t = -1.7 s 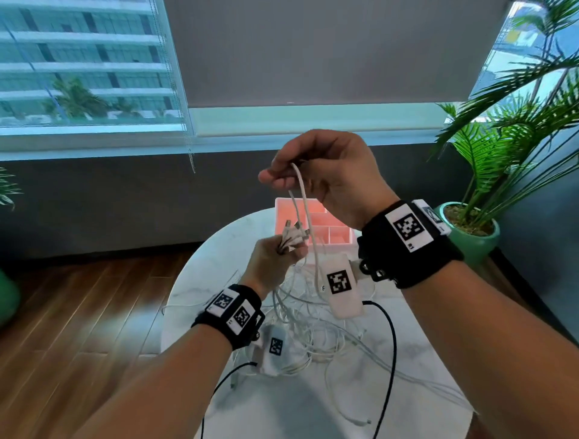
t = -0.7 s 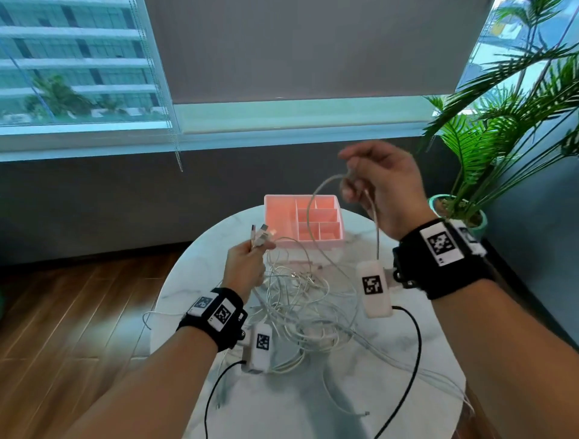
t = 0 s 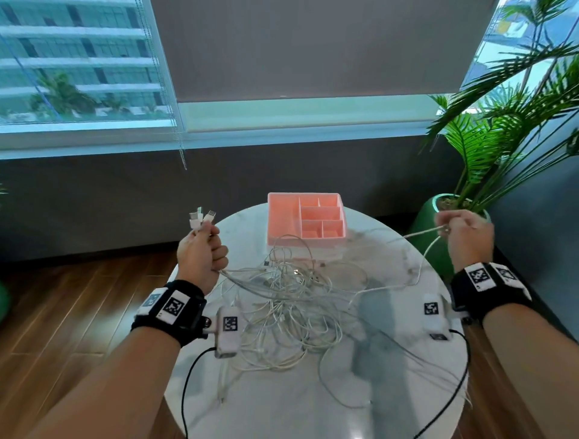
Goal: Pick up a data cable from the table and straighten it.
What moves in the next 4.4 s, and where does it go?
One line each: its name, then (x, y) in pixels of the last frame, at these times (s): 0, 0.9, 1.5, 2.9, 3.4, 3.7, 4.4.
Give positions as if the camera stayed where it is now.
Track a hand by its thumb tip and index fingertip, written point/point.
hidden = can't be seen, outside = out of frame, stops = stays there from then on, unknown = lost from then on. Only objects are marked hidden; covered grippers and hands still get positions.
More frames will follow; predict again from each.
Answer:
bunch of white data cables: (233, 277) (259, 248) (233, 245) (281, 249) (262, 243) (274, 246) (303, 249)
left hand: (207, 223)/(215, 234) (227, 188)/(225, 204) (183, 195)/(178, 208) (257, 191)/(256, 197) (218, 195)/(214, 200) (237, 203)/(236, 206) (286, 208)/(288, 213)
right hand: (450, 225)/(434, 217) (301, 283)/(301, 282) (481, 273)/(474, 283) (308, 259)/(299, 258) (437, 312)/(442, 323) (518, 310)/(511, 319) (376, 262)/(376, 242)

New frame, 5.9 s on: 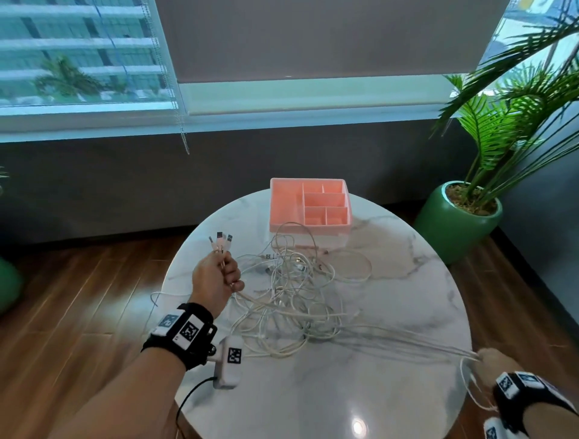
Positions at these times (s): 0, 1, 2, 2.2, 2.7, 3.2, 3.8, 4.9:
bunch of white data cables: (262, 305) (243, 290) (281, 272) (285, 268) (277, 272) (237, 265) (284, 266) (266, 280)
white data cable: hidden (302, 256) (343, 178) (306, 206) (289, 245) (319, 261) (346, 167) (303, 251)
left hand: (226, 259)/(226, 260) (237, 258)/(238, 260) (264, 227)/(267, 227) (270, 226)/(277, 222) (250, 215)/(260, 226) (189, 201)/(200, 214) (304, 216)/(301, 212) (284, 228)/(279, 236)
right hand: (463, 361)/(479, 374) (299, 262)/(300, 262) (335, 135)/(333, 136) (302, 204)/(301, 206) (291, 249)/(299, 253) (378, 264)/(377, 270) (310, 161)/(297, 154) (298, 252)/(296, 248)

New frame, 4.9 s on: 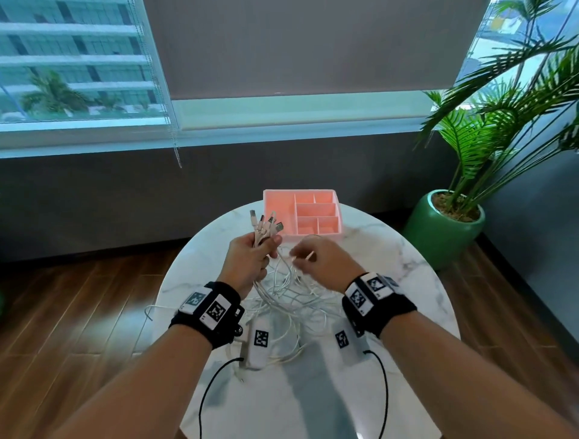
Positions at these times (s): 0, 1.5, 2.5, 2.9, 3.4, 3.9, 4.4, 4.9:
bunch of white data cables: (262, 288) (263, 301) (274, 296) (251, 307) (253, 304) (266, 289) (259, 277) (257, 283)
white data cable: (297, 259) (327, 146) (316, 178) (354, 190) (398, 301) (401, 232) (377, 274) (350, 256)
left hand: (278, 237)/(274, 245) (282, 251)/(277, 260) (293, 256)/(287, 254) (255, 251)/(256, 259) (234, 233)/(238, 251) (259, 211)/(262, 240) (227, 195)/(238, 218) (230, 203)/(237, 222)
right hand: (292, 260)/(290, 256) (360, 132)/(347, 133) (308, 184)/(297, 188) (398, 173)/(380, 177) (467, 242)/(457, 242) (346, 233)/(349, 226) (293, 303)/(299, 298) (385, 245)/(406, 254)

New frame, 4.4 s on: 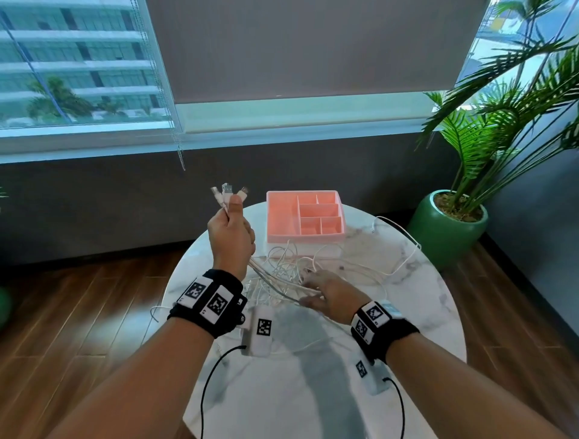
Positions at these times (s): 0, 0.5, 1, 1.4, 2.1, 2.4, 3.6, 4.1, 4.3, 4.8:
bunch of white data cables: (264, 275) (262, 282) (269, 289) (270, 303) (271, 320) (279, 330) (305, 326) (311, 323) (313, 332) (283, 314)
white data cable: (380, 272) (353, 255) (376, 305) hidden hidden hidden hidden hidden hidden hidden
left hand: (233, 195)/(243, 217) (235, 203)/(242, 222) (262, 219)/(264, 243) (273, 227)/(266, 245) (253, 270)/(247, 284) (238, 279)/(238, 290) (216, 272)/(218, 293) (215, 258)/(218, 269) (223, 254)/(226, 265) (262, 238)/(261, 258)
right hand: (297, 301)/(303, 296) (388, 244)/(409, 253) (413, 322)/(441, 330) (348, 325)/(351, 289) (299, 327)/(314, 329) (325, 333)/(352, 335) (431, 342)/(450, 357) (469, 352)/(480, 367) (444, 362)/(464, 376) (365, 293)/(375, 283)

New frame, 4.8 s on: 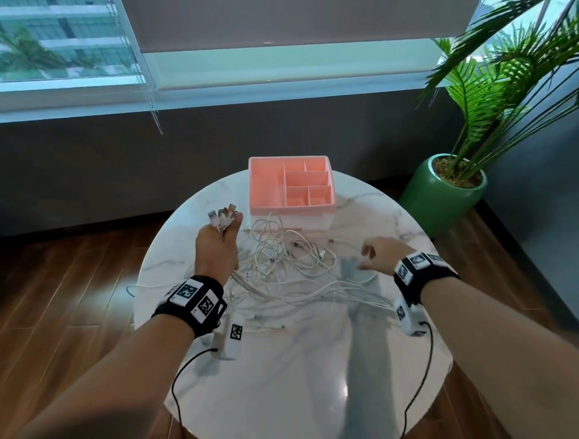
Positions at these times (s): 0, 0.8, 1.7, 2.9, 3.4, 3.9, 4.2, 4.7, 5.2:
bunch of white data cables: (262, 296) (256, 299) (256, 281) (257, 287) (249, 289) (244, 278) (240, 295) (242, 303) (252, 290)
thin white data cable: hidden (333, 217) (261, 238) (330, 185) (282, 251) (300, 225) (336, 172) (351, 192) (306, 200)
left hand: (238, 213)/(238, 236) (257, 223)/(248, 245) (257, 221)/(262, 239) (248, 216)/(241, 226) (260, 229)/(257, 234) (238, 214)/(219, 222) (242, 232)/(238, 234) (245, 241)/(244, 239) (260, 226)/(255, 230)
right hand: (354, 269)/(365, 258) (333, 217)/(333, 222) (257, 228)/(251, 239) (338, 184)/(320, 172) (292, 238)/(296, 217) (339, 241)/(332, 248) (373, 170)/(363, 154) (354, 161)/(349, 153) (315, 187)/(302, 171)

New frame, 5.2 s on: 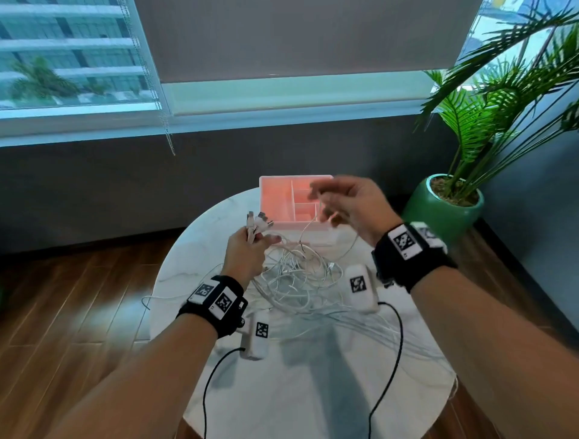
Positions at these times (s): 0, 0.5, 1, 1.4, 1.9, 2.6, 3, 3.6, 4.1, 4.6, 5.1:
bunch of white data cables: (267, 297) (270, 291) (261, 310) (250, 326) (252, 325) (270, 288) (268, 303) (253, 328) (260, 320) (256, 328) (258, 328)
thin white data cable: (317, 213) (297, 252) (317, 248) (310, 247) (337, 225) (299, 254) (295, 263) (310, 208) (329, 175) (380, 189) (465, 278)
left hand: (274, 237)/(269, 241) (294, 242)/(280, 242) (291, 277)/(280, 270) (278, 289)/(265, 281) (273, 289)/(263, 282) (295, 244)/(279, 244) (286, 256)/(269, 252) (279, 286)/(260, 280) (279, 276)/(264, 270) (277, 278)/(259, 274) (262, 255)/(257, 269)
right hand: (326, 201)/(315, 187) (296, 276)/(295, 266) (337, 218)/(313, 235) (332, 231)/(326, 230) (344, 194)/(344, 194) (292, 294)/(289, 278) (289, 272)/(289, 272) (313, 195)/(310, 202) (337, 183)/(327, 173) (396, 148)/(384, 148) (449, 324)/(459, 318)

